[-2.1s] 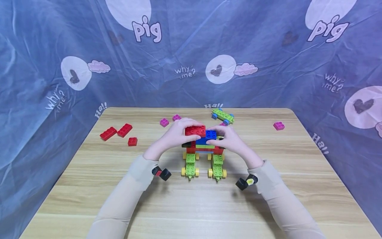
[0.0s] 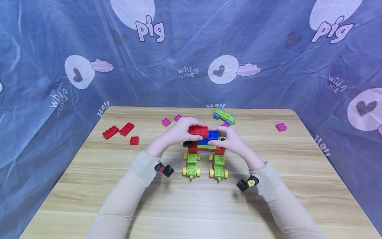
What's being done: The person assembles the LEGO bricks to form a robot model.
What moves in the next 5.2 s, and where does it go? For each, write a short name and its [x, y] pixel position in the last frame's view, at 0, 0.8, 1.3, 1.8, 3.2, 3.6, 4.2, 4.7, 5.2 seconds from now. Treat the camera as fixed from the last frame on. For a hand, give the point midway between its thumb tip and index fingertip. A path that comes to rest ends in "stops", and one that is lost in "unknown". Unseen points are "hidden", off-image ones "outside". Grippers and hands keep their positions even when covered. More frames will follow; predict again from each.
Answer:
long red LEGO brick: [110, 132] [110, 132] [110, 132] [110, 132] [110, 132] [111, 130] [111, 131] [113, 123] [131, 112]
left hand: [208, 132] [199, 124] [175, 121] [151, 123] [115, 128] [114, 130] [113, 131] [115, 123] [133, 114]

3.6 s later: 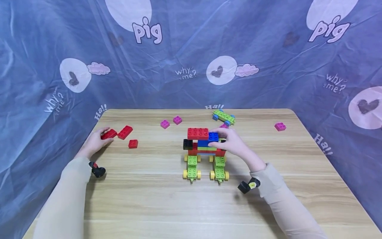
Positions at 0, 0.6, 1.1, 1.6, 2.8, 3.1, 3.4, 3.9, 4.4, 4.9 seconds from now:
long red LEGO brick: [109, 134] [109, 134] [111, 126] [130, 116] [203, 112] [215, 119] [218, 124] [223, 126] [225, 128] [225, 130]
left hand: [112, 133] [111, 134] [113, 126] [131, 116] [204, 114] [215, 119] [220, 124] [224, 127] [222, 125] [217, 126]
right hand: [212, 139] [212, 139] [212, 138] [212, 137] [224, 121] [225, 119] [225, 124] [224, 128] [225, 130] [225, 132]

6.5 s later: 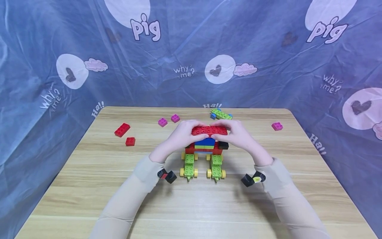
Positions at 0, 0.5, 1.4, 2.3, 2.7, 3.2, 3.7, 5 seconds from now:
left hand: [212, 131] [211, 132] [210, 134] [210, 134] [210, 134] [207, 132] [195, 126] [137, 123]

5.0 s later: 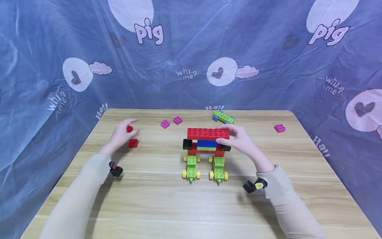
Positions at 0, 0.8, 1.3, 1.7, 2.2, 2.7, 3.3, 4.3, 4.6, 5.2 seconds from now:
long red LEGO brick: [128, 129] [126, 130] [126, 130] [126, 130] [127, 126] [142, 118] [167, 110] [202, 118] [208, 124] [209, 125]
left hand: [141, 125] [129, 129] [129, 130] [128, 130] [129, 127] [145, 118] [171, 110] [206, 118] [213, 124] [212, 125]
right hand: [220, 135] [220, 135] [221, 135] [220, 135] [220, 135] [220, 134] [220, 129] [218, 120] [217, 122] [216, 127]

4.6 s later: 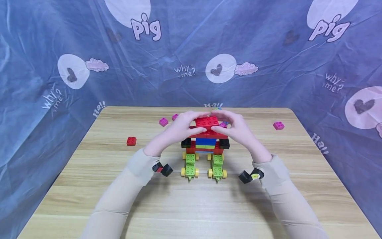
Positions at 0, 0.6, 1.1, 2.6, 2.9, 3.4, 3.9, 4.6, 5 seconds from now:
left hand: [211, 122] [211, 123] [210, 124] [206, 126] stops
right hand: [216, 120] [214, 125] [215, 126] stops

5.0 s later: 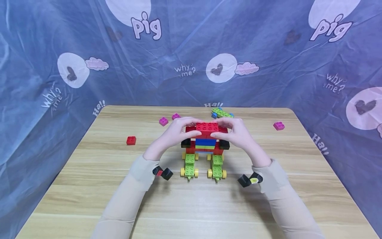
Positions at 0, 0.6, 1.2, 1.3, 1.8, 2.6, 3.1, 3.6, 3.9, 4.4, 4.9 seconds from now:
left hand: [206, 128] [206, 129] [206, 128] [206, 128] [206, 128] [199, 122] [178, 116] [170, 118] [169, 119] stops
right hand: [215, 129] [215, 129] [215, 129] [216, 129] [216, 129] [214, 129] [210, 127] [208, 129] stops

